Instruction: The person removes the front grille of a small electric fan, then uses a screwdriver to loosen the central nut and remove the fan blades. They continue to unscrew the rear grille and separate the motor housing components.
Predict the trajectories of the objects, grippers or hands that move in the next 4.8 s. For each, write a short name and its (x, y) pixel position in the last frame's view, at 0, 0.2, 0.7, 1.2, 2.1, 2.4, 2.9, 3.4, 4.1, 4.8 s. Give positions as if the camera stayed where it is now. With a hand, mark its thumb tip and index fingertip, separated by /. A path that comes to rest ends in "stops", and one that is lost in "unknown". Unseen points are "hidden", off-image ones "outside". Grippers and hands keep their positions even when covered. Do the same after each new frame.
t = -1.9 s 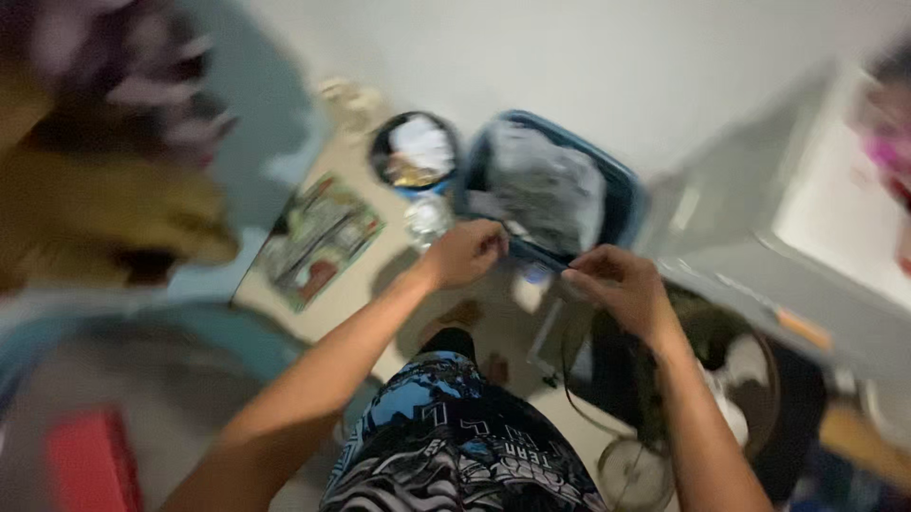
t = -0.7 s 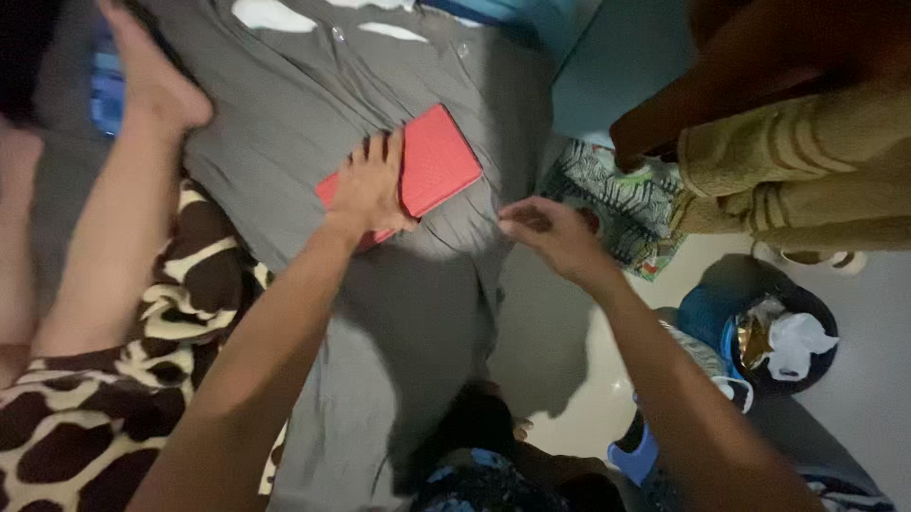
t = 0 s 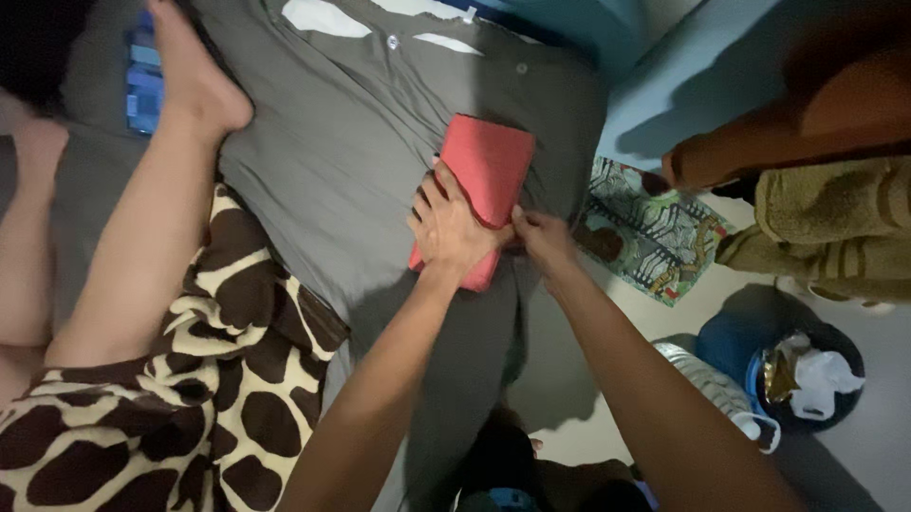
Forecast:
red socket set case: (474, 202) (477, 201) (436, 186) stops
black-handled screwdriver: hidden hidden (496, 174) (488, 176) (530, 148) (532, 157) (515, 174) (493, 198) (531, 215) (714, 228)
small metal socket bit: hidden hidden hidden hidden hidden hidden hidden hidden (349, 213) (464, 165)
left hand: (517, 226)/(428, 159) (516, 246)/(446, 156) (368, 191)/(358, 172) (371, 209)/(376, 192) (365, 154)/(367, 133) (365, 149)/(363, 131) (333, 161)/(343, 147) (348, 210)/(349, 192) (342, 212)/(345, 202) (456, 190)/(459, 188)
right hand: (512, 207)/(511, 217) (519, 210)/(526, 224) (527, 205)/(528, 204) (486, 192)/(501, 141) (539, 114)/(543, 101) (541, 121)/(538, 114) (509, 143)/(509, 134) (483, 166)/(483, 158) (521, 183)/(523, 171) (684, 224)/(698, 219)

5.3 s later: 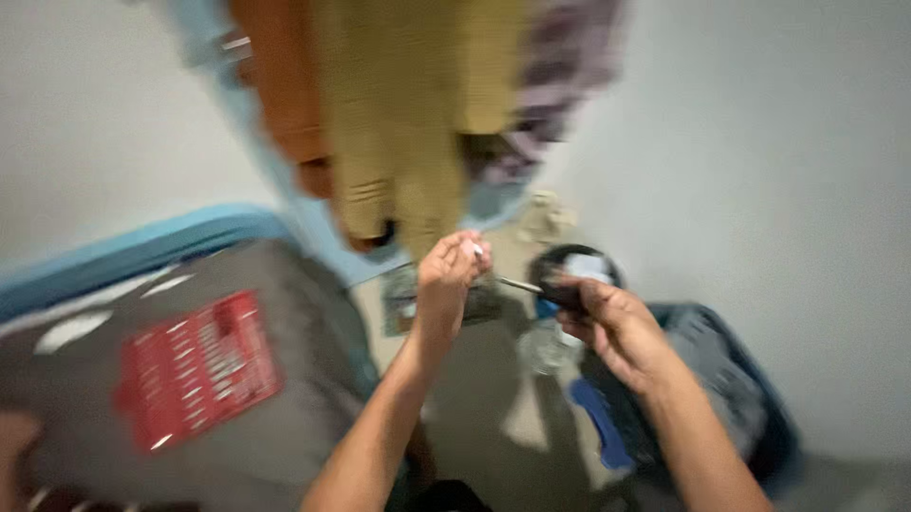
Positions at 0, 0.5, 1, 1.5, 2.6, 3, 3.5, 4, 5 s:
black-handled screwdriver: (552, 293) (828, 380) (882, 363) outside outside outside outside outside outside
small metal socket bit: (475, 250) (793, 313) (838, 287) outside outside outside outside outside outside
left hand: (468, 244)/(475, 240) (781, 303)/(785, 298) (843, 283)/(842, 285) outside outside outside outside outside outside
right hand: (589, 287)/(563, 286) (896, 407)/(835, 377) outside/(875, 371) outside outside outside outside outside outside

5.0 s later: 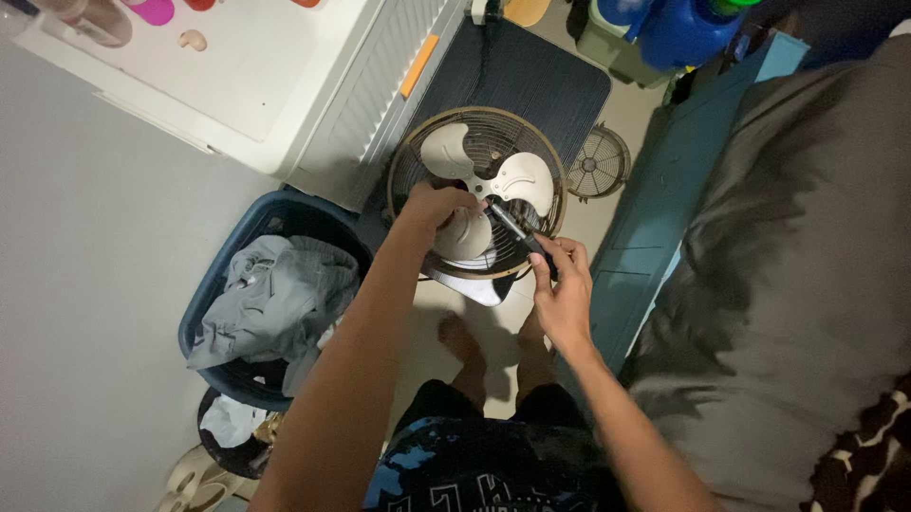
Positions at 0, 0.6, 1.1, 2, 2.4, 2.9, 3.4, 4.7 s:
black-handled screwdriver: (530, 242) (528, 240) (526, 243) (525, 245) (521, 249) (511, 254) (514, 249) (526, 245)
left hand: (479, 207)/(466, 199) (477, 207)/(468, 196) (494, 203)/(458, 190) (473, 190)/(463, 182) (474, 189)/(463, 181) (474, 190)/(465, 182) (477, 198)/(464, 190) (491, 204)/(458, 183)
right hand: (534, 255)/(537, 236) (533, 254)/(536, 237) (528, 258)/(546, 232) (546, 257)/(533, 272) (533, 267)/(542, 269) (527, 259)/(507, 284) (536, 263)/(531, 278) (567, 256)/(537, 257)

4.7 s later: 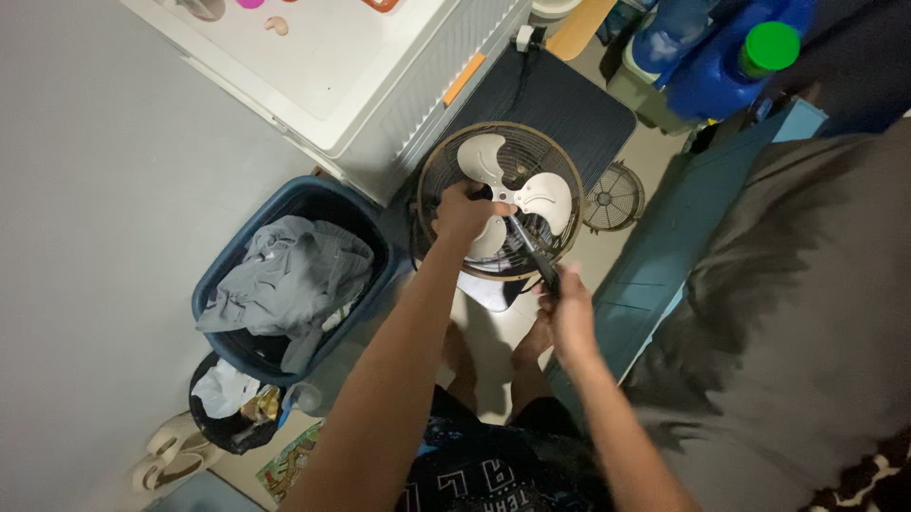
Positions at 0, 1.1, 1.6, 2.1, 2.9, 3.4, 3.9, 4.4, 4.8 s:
left hand: (512, 212)/(483, 190) (487, 167)/(487, 190) (489, 172)/(496, 189) (492, 170)/(497, 192) (495, 176)/(496, 191) (500, 179)/(496, 192) (506, 190)/(495, 194) (507, 214)/(481, 188) (504, 216)/(486, 192)
right hand: (575, 271)/(547, 269) (549, 268)/(572, 237) (550, 267)/(579, 242) (573, 263)/(543, 283) (562, 272)/(539, 285) (579, 274)/(542, 286) (549, 273)/(563, 274) (577, 262)/(567, 275) (546, 282)/(560, 276)

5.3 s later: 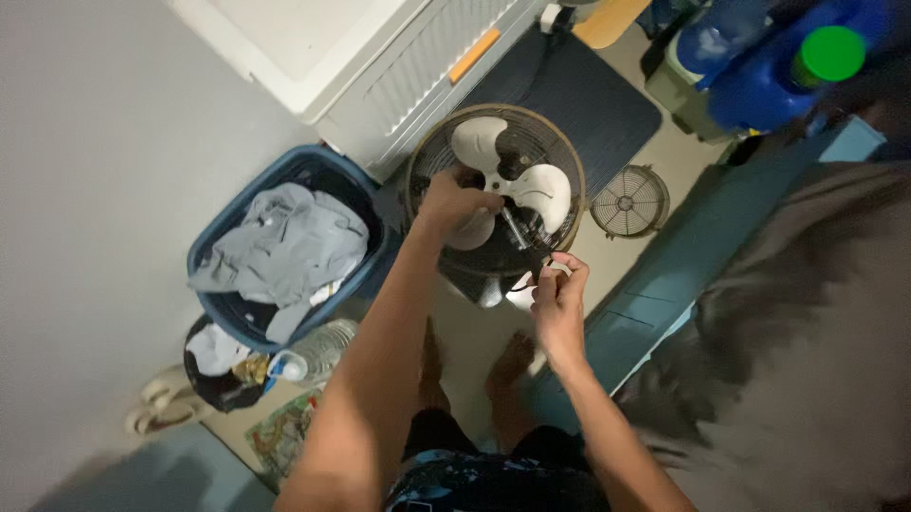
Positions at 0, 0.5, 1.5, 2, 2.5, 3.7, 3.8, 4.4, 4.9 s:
black-handled screwdriver: (530, 253) (523, 256) (538, 278) (539, 279) (526, 259) (530, 257) (530, 255) (523, 257) (519, 256)
small metal socket bit: (507, 215) (502, 214) (533, 231) (526, 234) (507, 217) (510, 218) (508, 215) (504, 214) (500, 215)
left hand: (496, 205)/(486, 184) (505, 202)/(483, 178) (504, 203)/(482, 167) (501, 199)/(475, 167) (489, 193)/(488, 180) (505, 211)/(483, 173) (502, 208)/(484, 175) (508, 204)/(479, 171) (506, 202)/(476, 176)
right hand: (545, 271)/(553, 259) (524, 282)/(543, 266) (548, 295)/(543, 289) (544, 299)/(545, 291) (528, 281)/(539, 274) (553, 267)/(571, 256) (552, 266)/(574, 256) (518, 276)/(553, 264) (520, 278)/(551, 256)

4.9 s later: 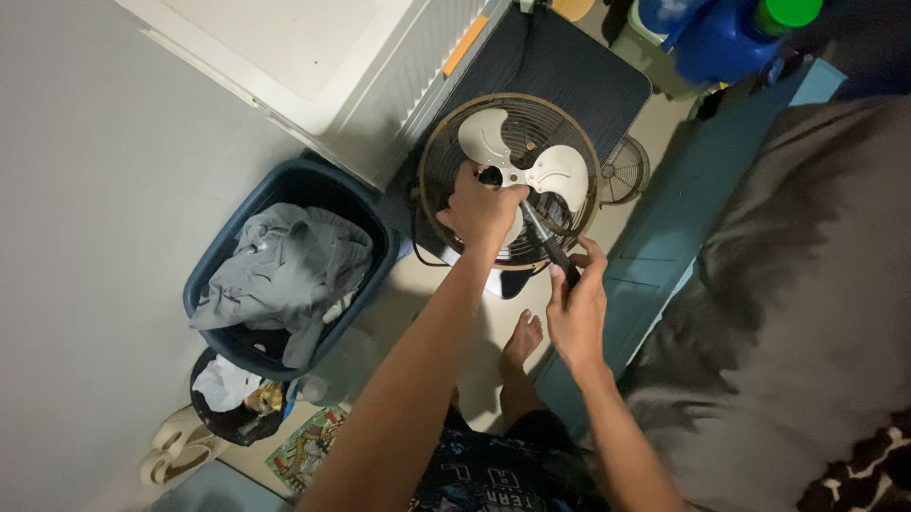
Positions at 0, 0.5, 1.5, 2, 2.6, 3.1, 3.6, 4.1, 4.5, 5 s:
black-handled screwdriver: (551, 246) (552, 245) (553, 248) (548, 246) (549, 242) (564, 251) (564, 182) (553, 162) (616, 170) (646, 95)
small metal socket bit: (525, 208) (528, 209) (528, 206) (525, 208) (525, 206) (532, 208) (559, 125) (546, 105) (678, 78) outside
small metal screw: hidden hidden hidden hidden hidden hidden hidden (522, 198) (562, 165) (601, 98)
left hand: (526, 193)/(489, 170) (525, 195)/(486, 166) (529, 191)/(498, 173) (524, 192)/(498, 174) (526, 194)/(499, 176) (522, 194)/(497, 171) (516, 201)/(500, 174) (524, 205)/(494, 163) (486, 177)/(470, 161) (442, 98)/(454, 84)
right hand: (556, 268)/(583, 241) (560, 265)/(593, 230) (561, 270)/(589, 247) (559, 260)/(587, 235) (568, 249)/(587, 226) (567, 277)/(579, 244) (532, 196)/(552, 206) (522, 194)/(541, 198) (567, 162)/(595, 176) (597, 110)/(627, 139)

